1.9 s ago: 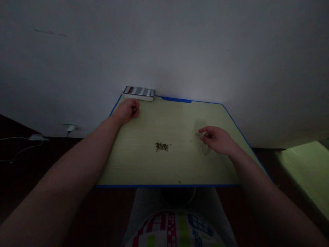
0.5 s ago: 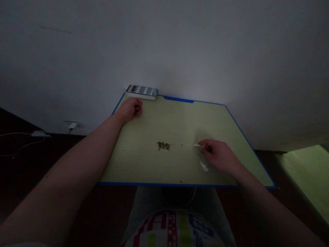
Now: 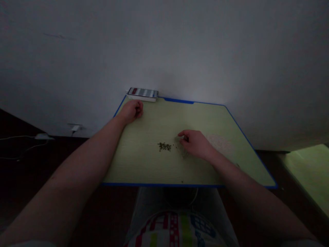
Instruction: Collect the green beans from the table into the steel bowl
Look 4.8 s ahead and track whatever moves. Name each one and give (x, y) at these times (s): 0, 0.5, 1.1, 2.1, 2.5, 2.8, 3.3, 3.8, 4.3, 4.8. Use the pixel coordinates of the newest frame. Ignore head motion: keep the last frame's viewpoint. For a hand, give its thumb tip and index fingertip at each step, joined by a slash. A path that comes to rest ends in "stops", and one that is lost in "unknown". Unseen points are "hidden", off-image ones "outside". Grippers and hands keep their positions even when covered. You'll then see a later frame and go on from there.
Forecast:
clear plastic scraper: (180, 145) (159, 147) (178, 144) (161, 134) (160, 146) (172, 122) (161, 140) (162, 141) (152, 148) (155, 147)
pile of green beans: (164, 147) (170, 146) (178, 145) (181, 145) (181, 145) (181, 145) (177, 146) (176, 148) (175, 152) (174, 152)
right hand: (182, 139)/(179, 136) (158, 141)/(155, 138) (180, 139)/(176, 136) (158, 132)/(152, 131) (156, 142)/(149, 141) (172, 121)/(164, 118) (161, 135)/(153, 134) (163, 136)/(155, 135) (152, 144)/(144, 144) (155, 142)/(146, 142)

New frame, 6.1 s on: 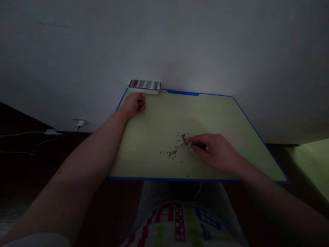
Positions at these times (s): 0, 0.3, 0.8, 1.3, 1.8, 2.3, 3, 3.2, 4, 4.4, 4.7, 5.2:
clear plastic scraper: (189, 146) (185, 147) (184, 148) (181, 146) (170, 145) (166, 160) (146, 176) (162, 170) (201, 147) (192, 142) (187, 155) (190, 172)
pile of green beans: (178, 145) (178, 145) (177, 146) (176, 147) (172, 152) (177, 147) (185, 140) (185, 140) (185, 140) (185, 140) (186, 140) (190, 139)
right hand: (193, 143)/(185, 141) (190, 146)/(183, 144) (190, 147)/(182, 146) (187, 145)/(179, 143) (174, 140)/(167, 140) (168, 154)/(160, 159) (148, 171)/(141, 183) (164, 168)/(156, 178) (206, 145)/(199, 141) (197, 142)/(190, 139) (192, 151)/(182, 149) (195, 167)/(184, 165)

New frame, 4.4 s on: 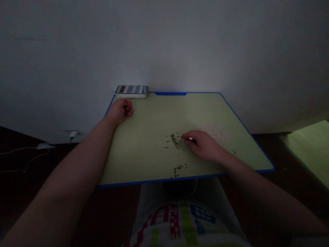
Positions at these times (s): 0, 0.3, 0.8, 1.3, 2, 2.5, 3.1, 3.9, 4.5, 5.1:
clear plastic scraper: (183, 142) (178, 155) (181, 171) (169, 169) (189, 148) (172, 127) (191, 140) (191, 146) (187, 144) (182, 156)
right hand: (188, 141)/(180, 139) (182, 151)/(174, 150) (186, 166)/(176, 165) (171, 163)/(162, 165) (193, 148)/(186, 145) (173, 122)/(167, 123) (193, 136)/(187, 136) (195, 142)/(188, 142) (193, 141)/(186, 140) (186, 152)/(178, 152)

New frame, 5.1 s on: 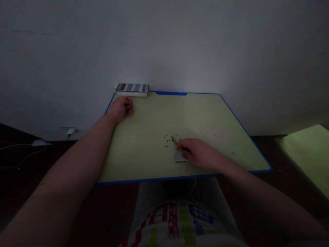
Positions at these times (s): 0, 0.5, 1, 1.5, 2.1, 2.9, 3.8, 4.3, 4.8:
clear plastic scraper: (181, 156) (182, 171) (179, 160) (172, 146) (165, 147) (170, 143) (178, 171) (169, 159) (180, 170)
pile of green beans: (174, 141) (174, 141) (174, 141) (168, 143) (164, 146) (167, 140) (172, 139) stops
right hand: (186, 151)/(178, 151) (189, 165)/(179, 165) (186, 156)/(177, 156) (177, 142)/(170, 142) (170, 143)/(163, 143) (175, 140)/(168, 141) (185, 167)/(177, 168) (176, 154)/(168, 156) (186, 163)/(178, 165)

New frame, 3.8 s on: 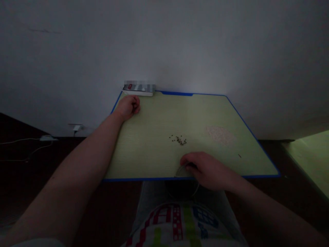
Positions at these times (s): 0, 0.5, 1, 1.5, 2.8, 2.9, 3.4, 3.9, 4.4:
clear plastic scraper: (183, 172) (174, 160) (185, 171) (184, 136) (182, 157) (181, 157) (177, 162) (185, 172) (176, 176)
pile of green beans: (179, 140) (179, 140) (179, 140) (179, 140) (176, 152) (175, 152) (174, 153) (176, 152) (176, 152)
right hand: (190, 168)/(181, 169) (181, 154)/(173, 156) (191, 164)/(183, 166) (185, 132)/(179, 130) (190, 156)/(182, 155) (189, 155)/(181, 154) (183, 158)/(174, 158) (190, 166)/(180, 167) (183, 171)/(172, 172)

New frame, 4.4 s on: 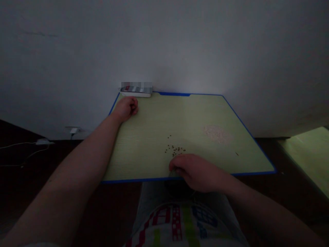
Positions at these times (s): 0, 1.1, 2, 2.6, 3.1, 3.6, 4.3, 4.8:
clear plastic scraper: (175, 176) (171, 147) (177, 155) (173, 157) (169, 159) (179, 158) (178, 154) (177, 156)
pile of green beans: (175, 150) (175, 150) (171, 155) (170, 157) (167, 160) (172, 157) stops
right hand: (182, 170)/(171, 172) (175, 144)/(168, 144) (181, 153)/(175, 152) (179, 154)/(172, 153) (174, 154)/(166, 154) (187, 156)/(180, 154) (184, 151)/(178, 149) (183, 153)/(177, 152)

